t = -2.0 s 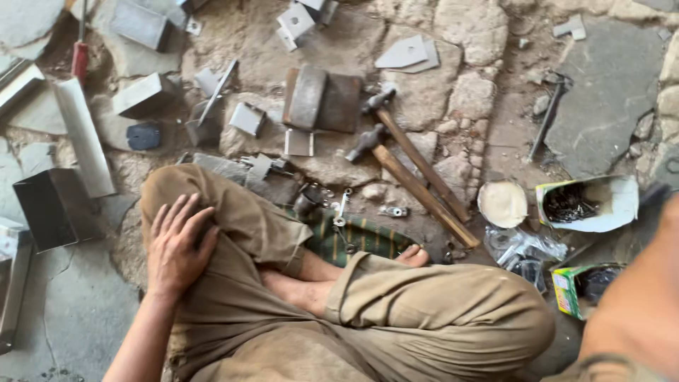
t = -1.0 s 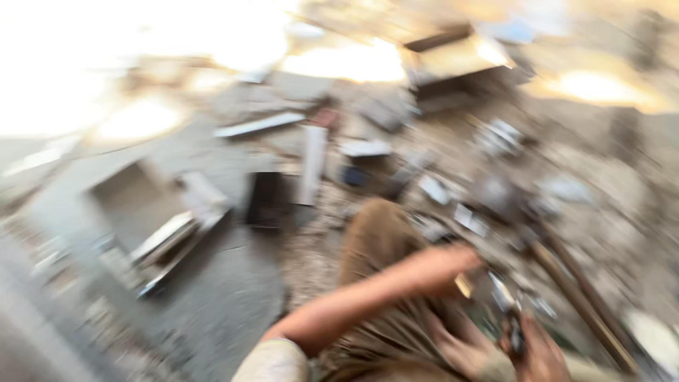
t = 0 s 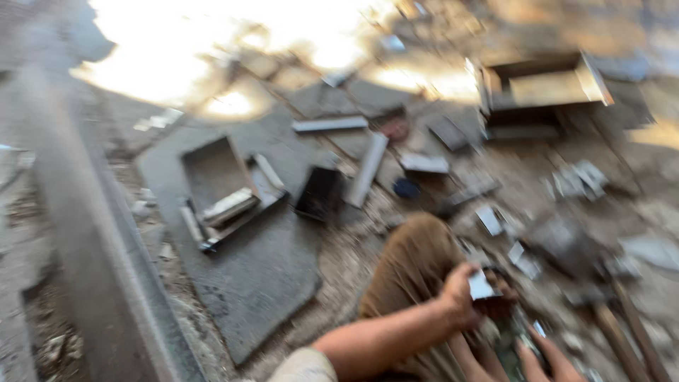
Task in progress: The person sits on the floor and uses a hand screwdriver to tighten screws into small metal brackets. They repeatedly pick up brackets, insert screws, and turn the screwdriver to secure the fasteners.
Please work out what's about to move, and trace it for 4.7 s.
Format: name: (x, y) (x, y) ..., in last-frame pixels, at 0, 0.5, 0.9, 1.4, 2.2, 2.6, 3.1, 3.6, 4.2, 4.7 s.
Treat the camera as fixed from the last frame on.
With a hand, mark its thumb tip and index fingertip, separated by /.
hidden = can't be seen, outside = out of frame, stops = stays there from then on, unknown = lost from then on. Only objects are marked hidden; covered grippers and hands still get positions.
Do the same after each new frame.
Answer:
T-handle screwdriver (tap wrench): (553, 367) (572, 377) (563, 355) (555, 334) (544, 328) (540, 323) (524, 340) (545, 352) (548, 355) (569, 369)
small metal U-bracket: (485, 286) (532, 323) (529, 308) (528, 284) (516, 285) (522, 284) (499, 304) (518, 320) stops
left hand: (473, 261)/(488, 271) (526, 298)/(543, 319) (522, 286)/(540, 306) (520, 262)/(531, 275) (511, 263)/(523, 275) (515, 261)/(525, 275) (499, 278)/(511, 293) (513, 293)/(523, 310) (516, 289)/(527, 307) (515, 289)/(528, 306)
right hand: (525, 353)/(536, 334) (561, 381)/(569, 360) (556, 365)/(554, 335) (562, 322)/(563, 311) (552, 324)/(573, 310) (525, 327)/(555, 307) (525, 353)/(532, 330) (521, 374)/(535, 354) (518, 373)/(536, 362) outside

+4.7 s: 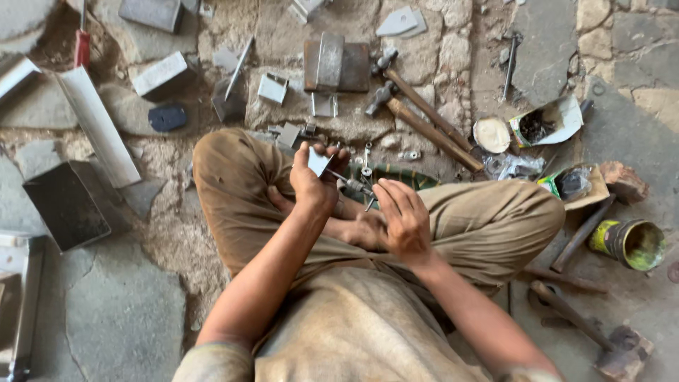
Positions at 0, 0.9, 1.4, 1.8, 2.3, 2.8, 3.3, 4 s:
right hand: (369, 224)/(379, 204) (373, 202)/(376, 188) (372, 199)/(379, 185) (375, 201)/(385, 179) (386, 180)/(384, 184) (381, 173)/(379, 174) (392, 173)/(384, 176) (385, 169)/(370, 178)

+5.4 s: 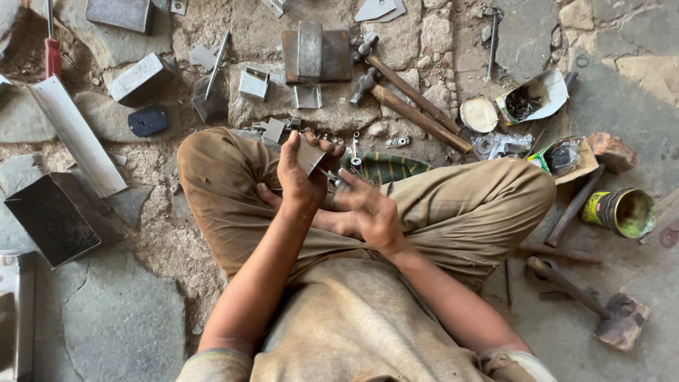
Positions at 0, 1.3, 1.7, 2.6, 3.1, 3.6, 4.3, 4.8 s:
T-handle screwdriver (tap wrench): (339, 183) (337, 204) (331, 205) (338, 207) (333, 204) (327, 205) (353, 196) (379, 166)
small metal U-bracket: (310, 157) (324, 177) (325, 175) (327, 181) (325, 176) (316, 166) (346, 154) (346, 154)
small metal U-bracket: (308, 97) (308, 97) (308, 97) (308, 97) (308, 97) (308, 97) (309, 105) (324, 134)
left hand: (290, 133)/(307, 141) (308, 167)/(341, 169) (312, 166)/(343, 170) (315, 169)/(343, 172) (315, 167)/(343, 169) (304, 159)/(333, 161) (307, 117)/(293, 94) (324, 148)/(313, 114)
right hand: (343, 209)/(340, 189) (327, 214)/(337, 176) (329, 209)/(331, 192) (330, 220)/(335, 182) (332, 216)/(335, 181) (335, 213)/(328, 194) (366, 201)/(352, 193) (374, 168)/(369, 162)

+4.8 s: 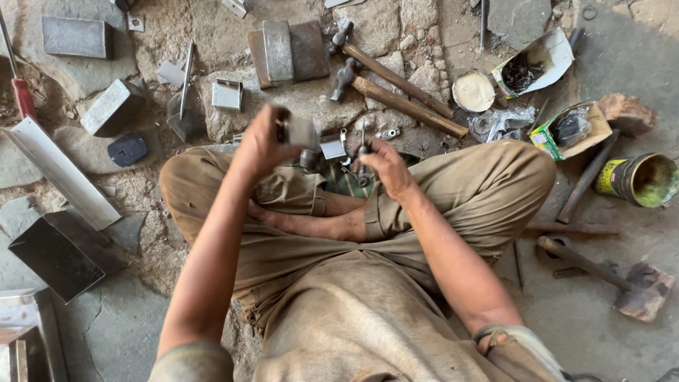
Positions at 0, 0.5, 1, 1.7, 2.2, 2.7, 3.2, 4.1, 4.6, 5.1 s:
T-handle screwdriver (tap wrench): (363, 157) (331, 179) (322, 194) (293, 193) (263, 198) (282, 205) (304, 216) (286, 196) (303, 199) (317, 215)
small metal U-bracket: (299, 132) (302, 184) (263, 179) (265, 179) (268, 181) (264, 185) (260, 191) (263, 183) (270, 178) (279, 185)
left hand: (300, 147)/(284, 112) (322, 198)/(300, 160) (243, 169)/(262, 161) (250, 170)/(266, 168) (254, 171)/(268, 168) (246, 173)/(262, 171) (243, 178)/(263, 178) (244, 169)/(265, 168) (249, 164)/(272, 162) (260, 168)/(281, 168)
right hand: (357, 160)/(353, 153) (318, 178)/(316, 174) (315, 204)/(312, 182) (289, 193)/(283, 182) (277, 214)/(263, 205) (283, 200)/(281, 187) (292, 214)/(290, 205) (300, 219)/(295, 204) (307, 208)/(307, 194) (294, 218)/(290, 214)

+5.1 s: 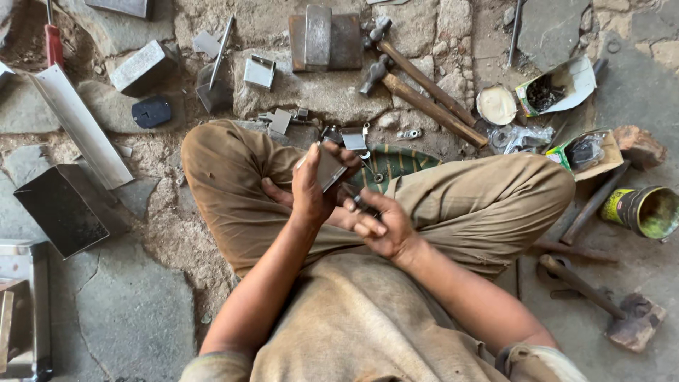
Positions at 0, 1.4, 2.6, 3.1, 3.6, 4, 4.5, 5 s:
T-handle screwdriver (tap wrench): (361, 203) (356, 195) (358, 170) (352, 163) stops
small metal U-bracket: (328, 168) (342, 161) (313, 148) (311, 142) stops
left hand: (310, 148)/(330, 151) (319, 139)/(348, 143) (298, 120)/(313, 126) (290, 120)/(307, 126) stops
right hand: (338, 202)/(333, 198) (356, 190)/(348, 190) (373, 179)/(374, 168) (377, 171)/(376, 170) (372, 160)/(365, 173) (376, 168)/(370, 172) (371, 162)/(363, 152) (383, 156)/(368, 159)

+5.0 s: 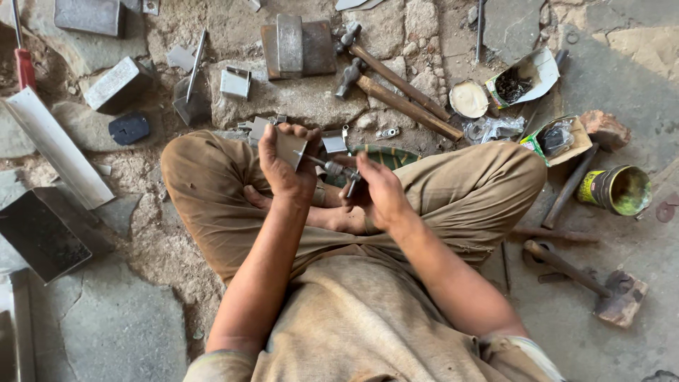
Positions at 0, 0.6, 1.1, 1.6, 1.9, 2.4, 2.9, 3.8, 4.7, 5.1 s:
T-handle screwdriver (tap wrench): (336, 169) (338, 175) (326, 183) (338, 190) (345, 201) (348, 197) (348, 197) (349, 197) (347, 200) (359, 192)
small metal U-bracket: (291, 149) (295, 150) (292, 161) (311, 165) (326, 170) (332, 173) (329, 174) (328, 175) (324, 171) (321, 165)
left hand: (267, 128)/(285, 133) (274, 125)/(290, 133) (270, 134)/(287, 141) (294, 141)/(312, 151) (334, 158)/(349, 168) (347, 166)/(357, 171) (347, 168)/(355, 174) (347, 172)/(355, 168) (338, 162)/(349, 166) (325, 151)/(342, 158)
right hand: (366, 156)/(352, 160) (352, 189)/(337, 171) (334, 212)/(327, 185) (342, 219)/(341, 178) (334, 220)/(344, 173) (337, 218)/(340, 176) (337, 207)/(334, 176) (338, 209)/(340, 175) (340, 211)/(342, 185) (343, 208)/(357, 188)

